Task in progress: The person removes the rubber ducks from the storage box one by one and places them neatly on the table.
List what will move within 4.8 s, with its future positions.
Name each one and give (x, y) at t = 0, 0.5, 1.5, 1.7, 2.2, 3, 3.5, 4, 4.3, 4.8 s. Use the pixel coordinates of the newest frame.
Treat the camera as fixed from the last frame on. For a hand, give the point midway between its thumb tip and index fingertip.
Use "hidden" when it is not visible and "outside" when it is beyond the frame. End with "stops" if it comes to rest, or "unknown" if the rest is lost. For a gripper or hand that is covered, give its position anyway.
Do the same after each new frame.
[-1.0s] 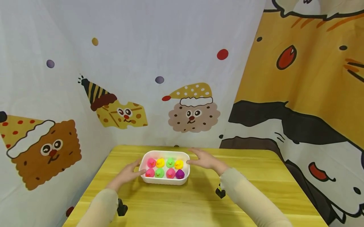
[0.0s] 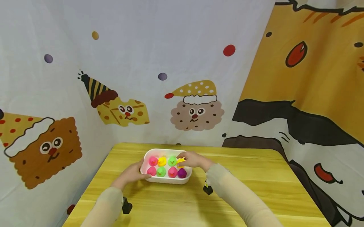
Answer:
purple rubber duck: (182, 173) (182, 173) (182, 173) (182, 173) (181, 172) (183, 166) (188, 161) (193, 157) (195, 155) (200, 155)
right hand: (178, 162) (181, 168) (182, 175) (183, 175) (183, 173) (185, 166) (189, 161) (194, 157) (196, 155) (202, 155)

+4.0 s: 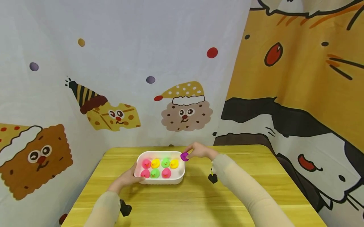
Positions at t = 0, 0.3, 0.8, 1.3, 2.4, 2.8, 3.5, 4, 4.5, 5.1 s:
purple rubber duck: (184, 156) (186, 155) (191, 154) (197, 156) (196, 160) stops
right hand: (186, 156) (188, 154) (193, 154) (199, 157) (198, 161) (197, 163) (198, 165) (197, 161) (190, 154) (176, 157)

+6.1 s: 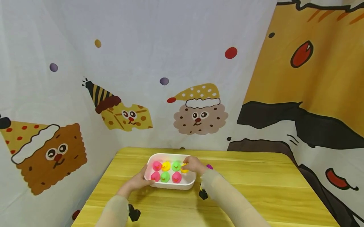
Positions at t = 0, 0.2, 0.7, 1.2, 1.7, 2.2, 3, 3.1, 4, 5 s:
yellow rubber duck: (185, 168) (185, 168) (184, 167) (184, 167) (184, 166) (185, 164) (193, 162) (194, 162) (203, 161) (213, 161)
right hand: (183, 167) (183, 167) (184, 168) (184, 168) (184, 166) (186, 164) (194, 163) (195, 162) (204, 161) (215, 161)

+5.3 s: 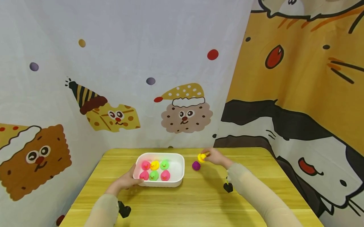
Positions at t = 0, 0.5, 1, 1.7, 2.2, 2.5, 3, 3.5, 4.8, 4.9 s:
yellow rubber duck: (202, 158) (205, 159) (209, 162) (208, 165) stops
right hand: (204, 158) (208, 159) (211, 162) (210, 166) (209, 167) (209, 166) (208, 166) (205, 161) (169, 166) (167, 167)

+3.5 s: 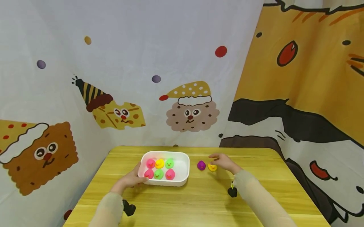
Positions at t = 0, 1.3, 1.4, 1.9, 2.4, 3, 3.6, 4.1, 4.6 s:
right hand: (210, 161) (174, 166) (172, 166) (168, 170) (167, 173) (168, 176) (168, 174) (169, 171) (172, 170)

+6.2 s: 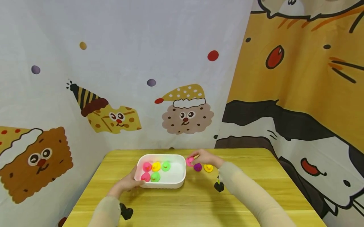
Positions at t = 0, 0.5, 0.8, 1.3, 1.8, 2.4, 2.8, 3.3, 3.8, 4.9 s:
pink rubber duck: (190, 161) (198, 160) (201, 160) (207, 160) (213, 162) (218, 164) (219, 165) stops
right hand: (190, 162) (198, 161) (202, 160) (207, 161) (213, 162) (218, 164) (220, 165) (221, 167) stops

